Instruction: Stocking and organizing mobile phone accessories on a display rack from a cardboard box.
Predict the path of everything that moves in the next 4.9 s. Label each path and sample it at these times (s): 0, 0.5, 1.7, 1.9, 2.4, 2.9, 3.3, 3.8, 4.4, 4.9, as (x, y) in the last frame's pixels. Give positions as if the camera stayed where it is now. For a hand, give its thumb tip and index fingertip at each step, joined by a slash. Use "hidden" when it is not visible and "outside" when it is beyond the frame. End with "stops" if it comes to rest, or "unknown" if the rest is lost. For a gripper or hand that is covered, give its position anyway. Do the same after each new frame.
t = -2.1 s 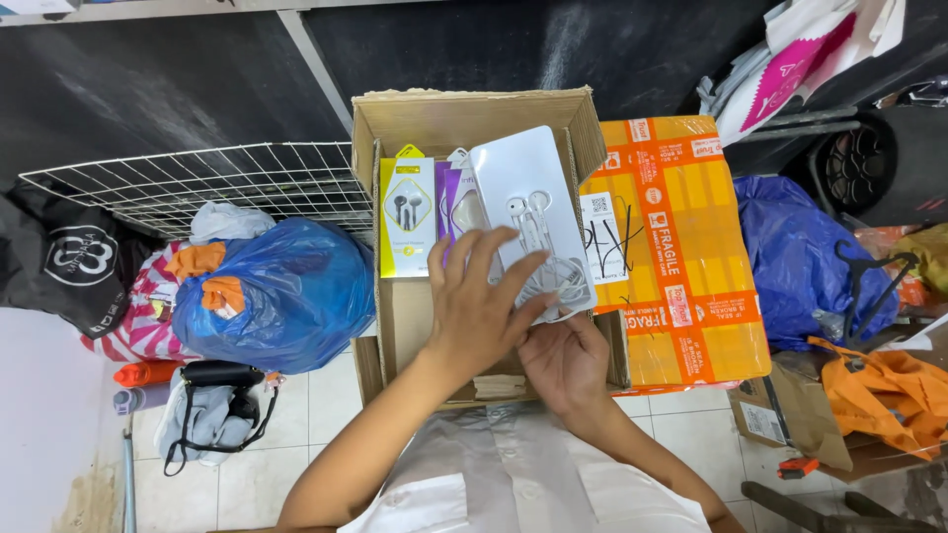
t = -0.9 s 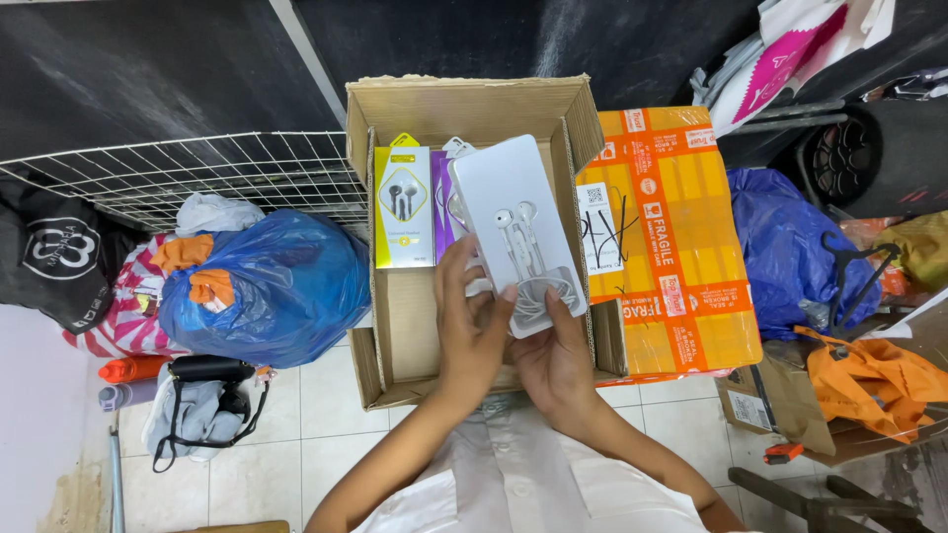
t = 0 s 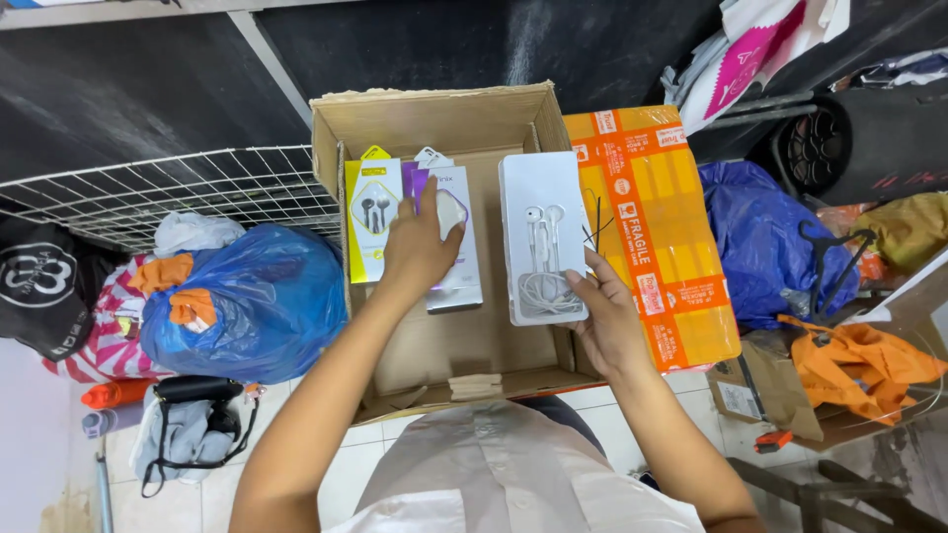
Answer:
white tray with white earphones: (544, 237) (589, 242) (608, 193) (634, 179) (582, 182) stops
purple and white Infinix earphone box: (450, 237) (513, 211) (626, 199) (649, 183) (598, 186) (602, 174) hidden hidden hidden hidden
purple and white Infinix earphone box: (410, 185) (410, 185) (410, 185) (410, 185) (410, 185) (410, 185) (410, 185) (431, 207) (430, 207) (444, 183)
left hand: (463, 228)/(435, 176) (524, 220)/(482, 141) (566, 184)/(560, 155) (555, 202)/(547, 168) (476, 262)/(470, 231) (469, 293)/(455, 262) (437, 319)/(421, 289) (435, 328)/(422, 303) (439, 330)/(425, 299) (437, 324)/(423, 294)
right hand: (574, 275)/(569, 250) (617, 271)/(611, 253) (626, 226)/(636, 195) (644, 208)/(652, 179) (592, 198)/(600, 177) (603, 188)/(621, 167) (545, 167)/(541, 143) (440, 197)/(453, 176) (432, 221)/(445, 200) (455, 190)/(464, 171)

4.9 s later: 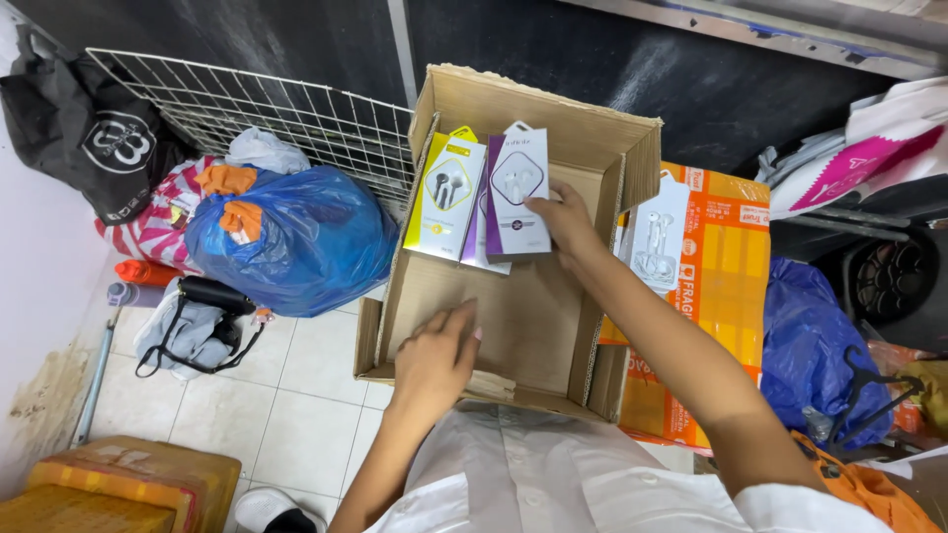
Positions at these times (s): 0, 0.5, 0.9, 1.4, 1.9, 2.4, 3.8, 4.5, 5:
purple and white Infinix earphone box: (518, 194) (519, 224) (523, 214) (497, 194) (495, 195) (479, 204) (476, 214) (466, 222) (465, 222)
left hand: (475, 332)/(469, 298) (472, 190)/(522, 184) (473, 188)/(484, 174) (468, 204)/(436, 157) (488, 236)/(465, 165) (469, 218)/(493, 173) (442, 213)/(472, 164) (468, 250)/(490, 195) (470, 254)/(492, 199)
right hand: (526, 203)/(538, 186) (547, 244)/(559, 202) (559, 286)/(582, 234) (572, 261)/(559, 229) (578, 267)/(569, 227) (560, 264)/(550, 229) (569, 283)/(570, 220) (567, 270)/(558, 256) (566, 274)/(556, 254)

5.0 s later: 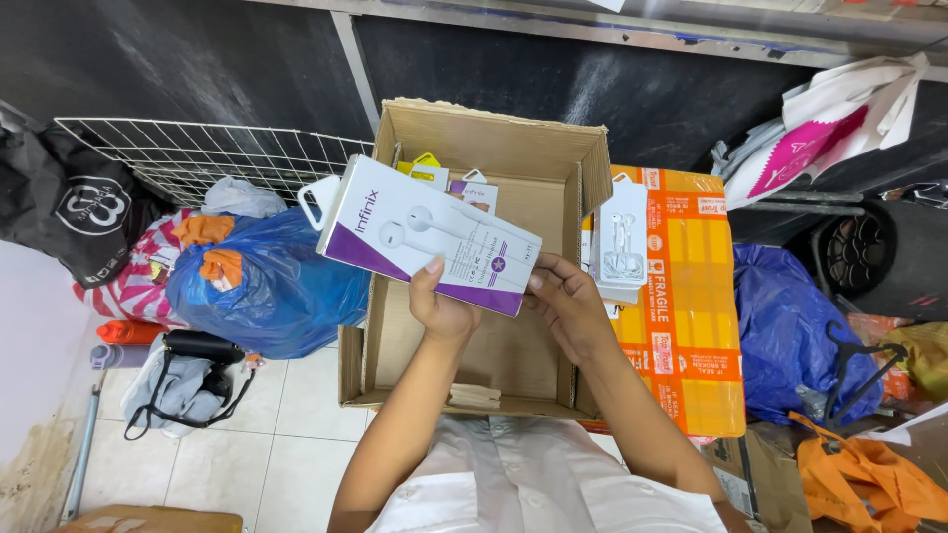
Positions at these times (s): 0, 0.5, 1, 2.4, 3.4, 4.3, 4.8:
purple and white Infinix earphone box: (430, 235) (438, 230) (403, 205) (500, 161) (509, 246) (585, 259) (611, 237)
white tray with white earphones: hidden (536, 283) (532, 273) (529, 283) (547, 238) (603, 247) (630, 225)
left hand: (435, 265)/(454, 212) (445, 262)/(448, 215) (402, 218)/(416, 179) (492, 177)/(532, 164) (500, 239)/(484, 215) (532, 279)/(529, 251) (511, 316)/(517, 291)
right hand: (534, 277)/(523, 259) (542, 275)/(544, 281) (563, 302)/(563, 246) (543, 288)/(531, 272) (558, 289)/(573, 254) (629, 287)/(624, 262) (646, 251)/(646, 235)

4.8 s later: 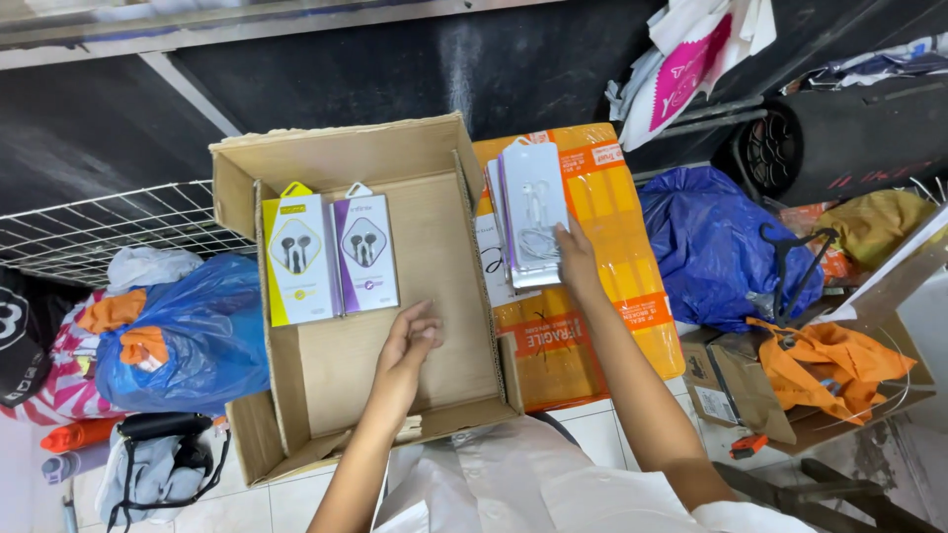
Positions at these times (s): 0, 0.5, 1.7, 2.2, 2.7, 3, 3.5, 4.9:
white tray with white earphones: (536, 207) (527, 203) (497, 213) stops
purple and white Infinix earphone box: (364, 253) (364, 253) (378, 246) (369, 247) (334, 272) (309, 278) (318, 291) (286, 287)
left hand: (429, 333)/(432, 304) (431, 336)/(435, 310) (337, 383)/(333, 349) (298, 309)/(311, 282) (297, 244)/(358, 223) (265, 253)/(330, 222) (292, 263)/(322, 243) (267, 271)/(228, 268)
right hand: (559, 228)/(558, 211) (549, 224)/(565, 203) (376, 235)/(388, 240) (373, 232)/(371, 219) (365, 271)/(360, 225) (365, 368)/(346, 318) (383, 353)/(359, 320) (394, 331)/(373, 282)

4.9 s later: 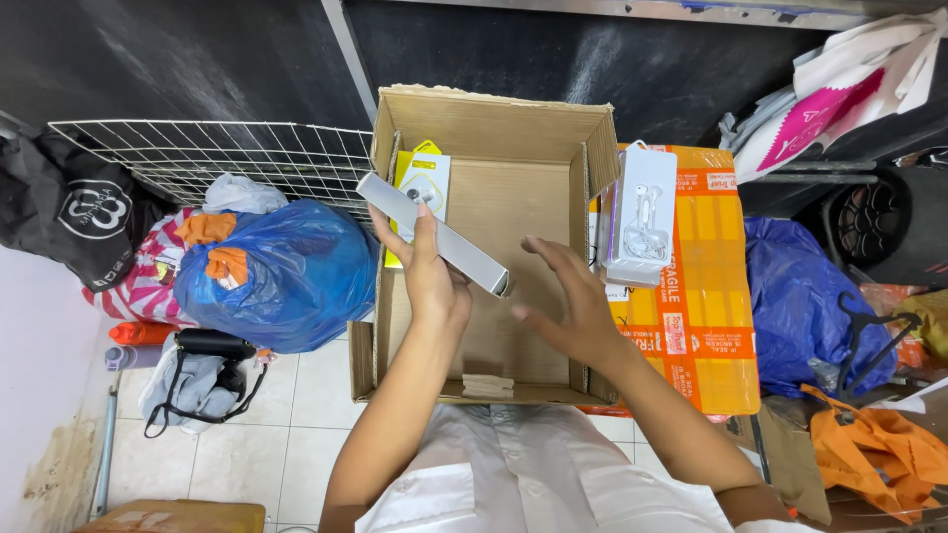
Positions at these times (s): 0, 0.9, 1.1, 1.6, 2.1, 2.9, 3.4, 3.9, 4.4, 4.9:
purple and white Infinix earphone box: (434, 234) (447, 242) (446, 242) (480, 265) (459, 240) (470, 219) (456, 222) (455, 211) (460, 211) (469, 230)
left hand: (423, 214)/(375, 205) (428, 220)/(389, 219) (427, 221)/(384, 219) (453, 232)/(427, 222) (457, 211)/(405, 222) (456, 230)/(464, 179) (456, 243)/(454, 177) (449, 180)/(412, 168) (447, 165)/(423, 173) (427, 178)/(456, 167)
right hand: (531, 298)/(529, 246) (533, 282)/(540, 259) (544, 280)/(544, 265) (537, 267)/(530, 246) (524, 290)/(543, 245) (562, 264)/(562, 210) (545, 270)/(524, 275) (541, 285)/(540, 261) (536, 280)/(548, 256) (533, 285)/(552, 264)

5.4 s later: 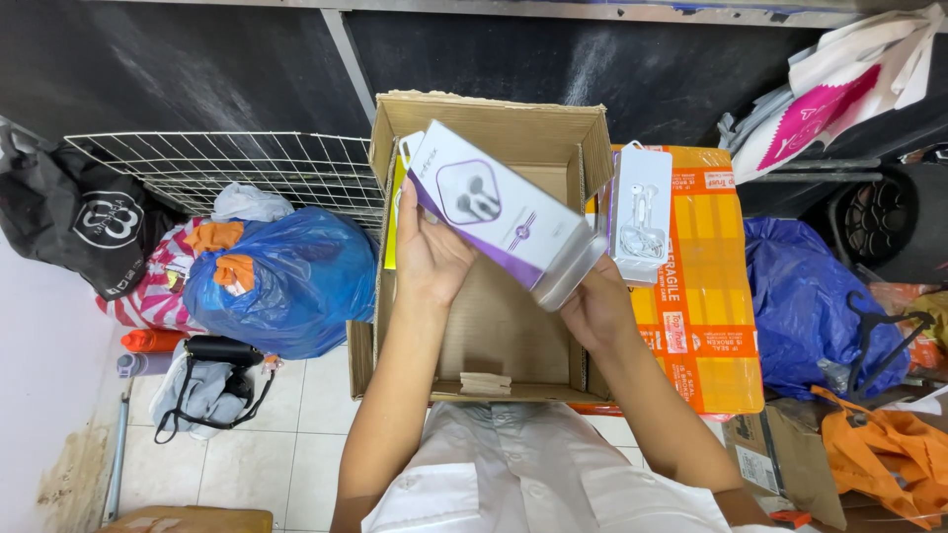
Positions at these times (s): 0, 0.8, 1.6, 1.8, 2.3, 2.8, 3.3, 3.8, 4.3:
purple and white Infinix earphone box: (493, 204) (408, 203) (403, 242) (502, 250) (630, 203) (651, 219) (640, 223) (634, 209) (634, 209)
white tray with black earphones: (570, 266) (536, 266) (651, 205) (666, 200) (670, 199) (665, 199) (651, 194) stops
left hand: (402, 181)/(443, 160) (321, 193)/(363, 150) (346, 214)/(373, 190) (466, 207)/(465, 194) (619, 160)/(620, 158) (632, 154)/(611, 148) (641, 166)/(609, 150) (600, 221)/(592, 205) (387, 300)/(370, 268)
right hand: (565, 256)/(557, 241) (585, 262)/(559, 238) (678, 261)/(687, 239) (689, 261)/(698, 242) (688, 268)/(703, 263) (689, 227)/(689, 205) (670, 224)/(676, 202) (662, 210)/(702, 171) (449, 224)/(447, 218)

